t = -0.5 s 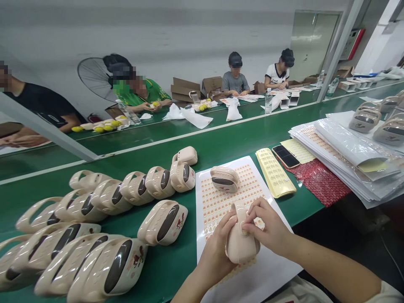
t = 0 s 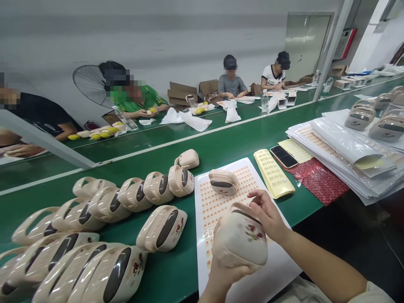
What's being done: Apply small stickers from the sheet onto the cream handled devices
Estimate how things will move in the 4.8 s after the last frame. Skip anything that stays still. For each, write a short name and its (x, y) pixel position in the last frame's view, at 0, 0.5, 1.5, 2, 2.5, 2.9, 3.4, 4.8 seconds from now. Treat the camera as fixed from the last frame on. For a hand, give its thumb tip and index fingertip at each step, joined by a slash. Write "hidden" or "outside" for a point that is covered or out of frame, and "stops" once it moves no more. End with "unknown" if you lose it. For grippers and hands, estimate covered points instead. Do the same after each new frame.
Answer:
cream handled device: (240, 240) (226, 230) (224, 228) (226, 213) (248, 243) (174, 301) (52, 228) (136, 220)
cream handled device: (187, 159) (187, 159) (187, 159) (187, 159) (187, 159) (187, 159) (187, 159) (212, 148)
left hand: (240, 266)/(229, 219) (203, 237)/(229, 215) (221, 239)/(238, 217) (275, 207)/(277, 194) (231, 274)/(234, 234) outside/(148, 294) outside/(11, 240) (149, 227)/(142, 215)
right hand: (251, 206)/(248, 198) (244, 231)/(236, 230) (242, 232)/(239, 237) (233, 241)/(242, 231) (246, 218)/(243, 223) (201, 272)/(187, 260) (221, 216)/(220, 217) (211, 160)/(211, 155)

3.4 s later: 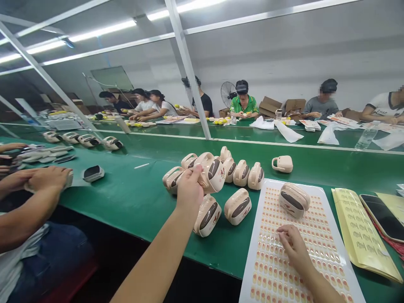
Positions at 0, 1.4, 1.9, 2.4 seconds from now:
cream handled device: (209, 173) (224, 190) stops
cream handled device: (208, 216) (208, 216) (204, 215) (239, 244)
cream handled device: (283, 164) (291, 165) (295, 164) (328, 169)
left hand: (203, 162)/(200, 170) (235, 202)/(231, 190) (199, 210)/(197, 208) (238, 232)/(233, 234)
right hand: (280, 233)/(276, 234) (282, 174)/(282, 169) (299, 172)/(299, 173) (333, 165)/(333, 170)

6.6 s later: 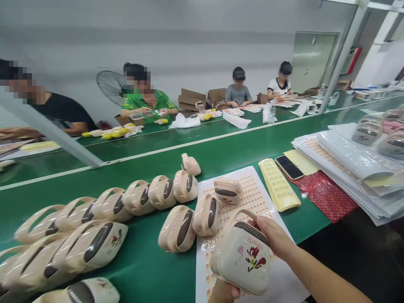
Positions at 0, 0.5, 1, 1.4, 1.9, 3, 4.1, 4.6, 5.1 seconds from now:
cream handled device: (241, 254) (242, 247) (242, 241) (242, 236) (255, 222) (254, 221) (203, 261) (214, 261) (230, 253)
right hand: (259, 215)/(254, 226) (293, 192)/(292, 195) (294, 192)/(294, 194) (292, 191)/(293, 192) (272, 213)/(275, 215) (267, 211)/(266, 214) (259, 281)/(251, 273) (257, 264)/(262, 267) (244, 247)/(250, 253)

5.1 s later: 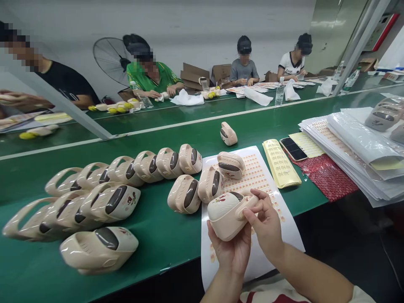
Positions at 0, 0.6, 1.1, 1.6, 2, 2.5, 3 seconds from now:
cream handled device: (230, 215) (230, 215) (230, 214) (230, 214) (230, 215) (204, 223) (237, 230)
left hand: (212, 223)/(225, 199) (210, 220)/(224, 202) (209, 219)/(221, 201) (210, 219)/(223, 197) (213, 221)/(227, 198) (182, 238)/(193, 207) (239, 248)/(228, 214)
right hand: (244, 210)/(249, 216) (244, 213)/(249, 218) (243, 215)/(250, 221) (243, 212)/(249, 218) (250, 207)/(253, 195) (252, 242)/(243, 241) (247, 220)/(251, 220)

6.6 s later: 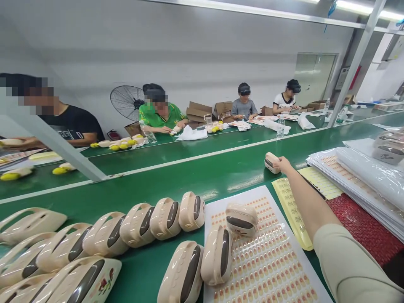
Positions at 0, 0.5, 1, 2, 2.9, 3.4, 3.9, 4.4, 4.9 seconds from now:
cream handled device: (273, 162) (275, 184) (260, 292) (277, 277) (276, 275) (286, 299) outside outside outside
right hand: (273, 158)/(275, 158) (300, 178)/(296, 187) (312, 221)/(312, 221) (282, 269)/(286, 272) (297, 266)/(295, 271) (304, 218)/(305, 222) outside outside outside/(286, 268)

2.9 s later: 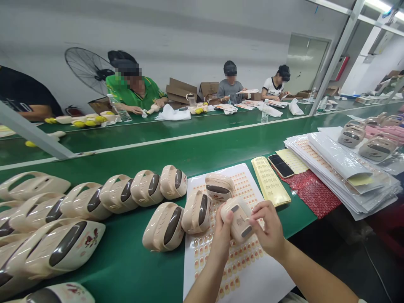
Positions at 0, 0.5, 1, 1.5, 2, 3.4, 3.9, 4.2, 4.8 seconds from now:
cream handled device: (239, 220) (243, 232) (207, 248) (206, 249) (227, 244) (241, 240) (240, 240) (240, 241) (239, 245)
left hand: (228, 208)/(227, 203) (235, 230)/(241, 213) (184, 261)/(199, 232) (185, 254)/(201, 229) (211, 244)/(218, 221) (221, 250)/(229, 247) (221, 252)/(228, 247) (221, 254)/(228, 253) (220, 253)/(223, 255)
right hand: (255, 212)/(253, 216) (273, 188)/(273, 190) (242, 275)/(235, 266) (248, 257)/(248, 260) (231, 273)/(246, 214) (248, 246)/(248, 237) (249, 246)/(241, 242) (249, 248)/(241, 242) (249, 252)/(239, 244)

